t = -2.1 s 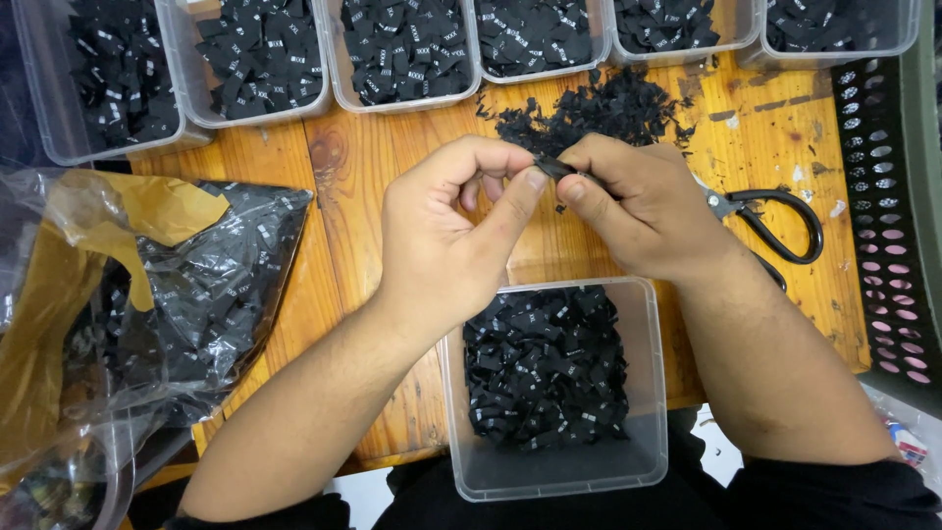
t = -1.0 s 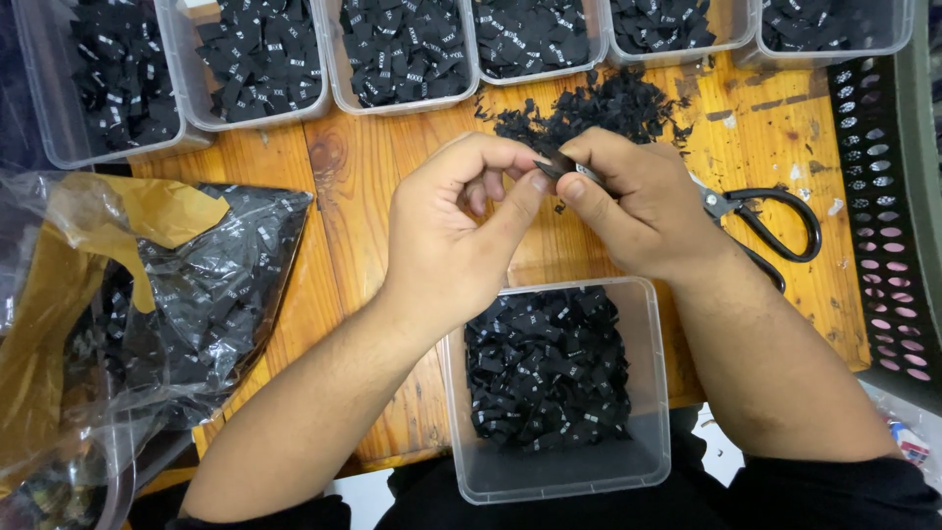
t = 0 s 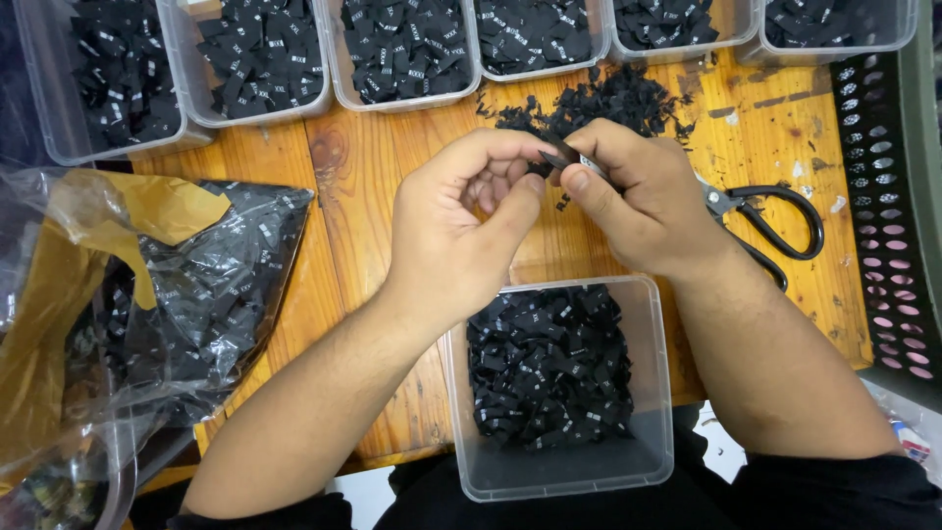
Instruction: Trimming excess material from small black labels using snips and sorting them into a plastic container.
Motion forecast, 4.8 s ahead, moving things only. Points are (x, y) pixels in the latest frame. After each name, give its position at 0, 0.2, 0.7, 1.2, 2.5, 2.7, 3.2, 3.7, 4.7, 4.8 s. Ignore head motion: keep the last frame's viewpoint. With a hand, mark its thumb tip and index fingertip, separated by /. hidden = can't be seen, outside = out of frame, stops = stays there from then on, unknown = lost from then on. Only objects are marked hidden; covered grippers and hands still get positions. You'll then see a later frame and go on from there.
left hand: (540, 178)/(554, 156) (537, 177)/(546, 164) (540, 177)/(544, 159) (545, 179)/(554, 162) (547, 184)/(553, 169) (547, 184)/(550, 171) (546, 185)/(551, 170) (547, 188)/(550, 174) (552, 188)/(545, 181) (552, 188)/(544, 182)
right hand: (569, 171)/(560, 176) (569, 172)/(561, 178) (569, 174)/(560, 178) (564, 176)/(557, 180) (558, 178)/(554, 183) (558, 178)/(553, 184) (557, 179)/(552, 184) (557, 182)/(550, 185) stops

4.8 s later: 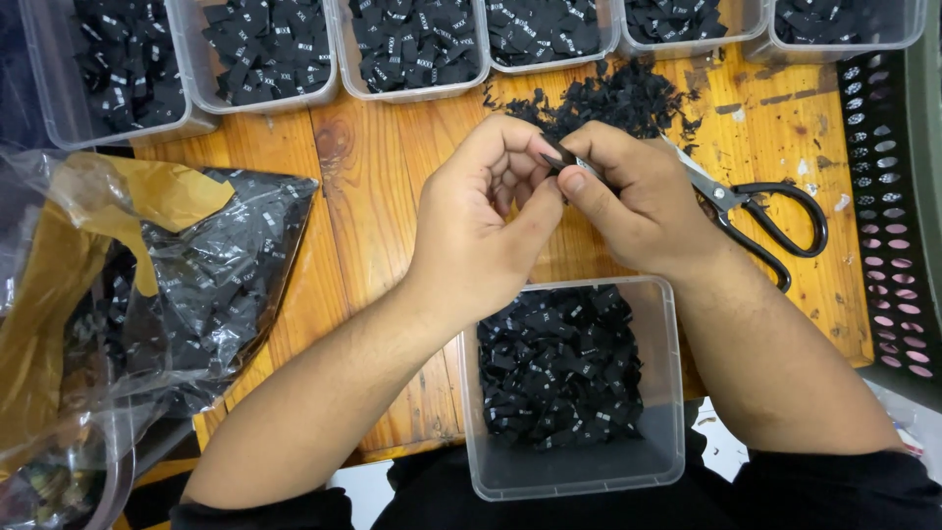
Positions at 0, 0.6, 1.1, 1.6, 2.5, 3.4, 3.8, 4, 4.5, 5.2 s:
small black thread snips: (578, 163) (585, 149) (635, 114) (628, 140) (634, 139) (628, 137) (633, 125) (633, 123) (617, 156) (629, 145)
small black fabric label: (553, 165) (565, 169) (570, 165) (566, 168) (572, 171) (567, 165) (569, 142) (569, 145) (553, 156) (567, 164)
left hand: (562, 178)/(555, 171) (558, 172)/(562, 166) (565, 177)/(562, 142) (560, 176)/(557, 147) (554, 181)/(564, 165) (537, 166)/(569, 152) (537, 169)/(576, 120) (544, 171)/(582, 125) (544, 166)/(566, 135) (556, 170)/(566, 160)
right hand: (565, 173)/(552, 178) (581, 156)/(569, 172) (611, 135)/(597, 139) (578, 167)/(587, 156) (581, 158)/(594, 166) (576, 158)/(578, 158) (581, 147)/(586, 139) (580, 149)/(586, 145) (568, 174)/(576, 180) (576, 156)/(581, 162)

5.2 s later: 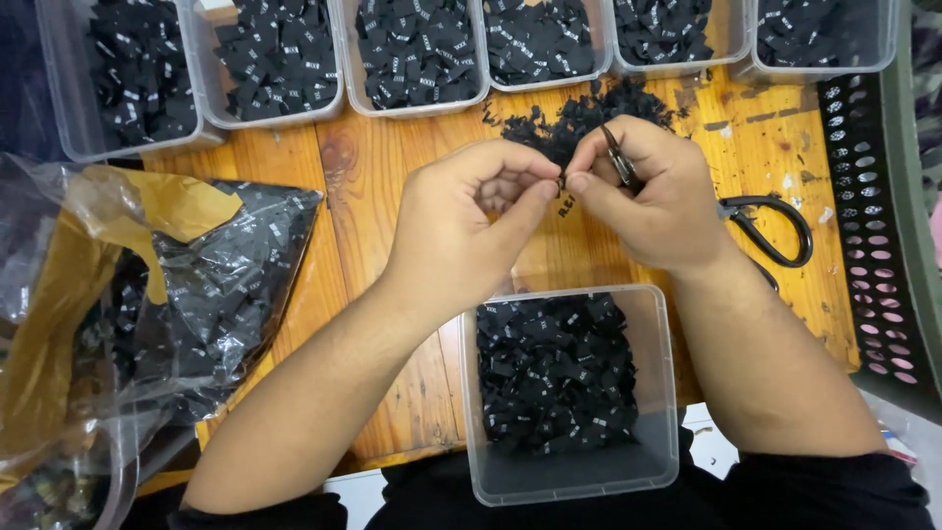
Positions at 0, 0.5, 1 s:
small black thread snips: (621, 162) (574, 165) (573, 176)
small black fabric label: (562, 180) (523, 136) (532, 151)
left hand: (552, 186)/(561, 176) (519, 145)/(513, 118) (528, 152)/(518, 137)
right hand: (571, 171)/(576, 177) (578, 171)/(557, 172) (568, 190)/(550, 182)

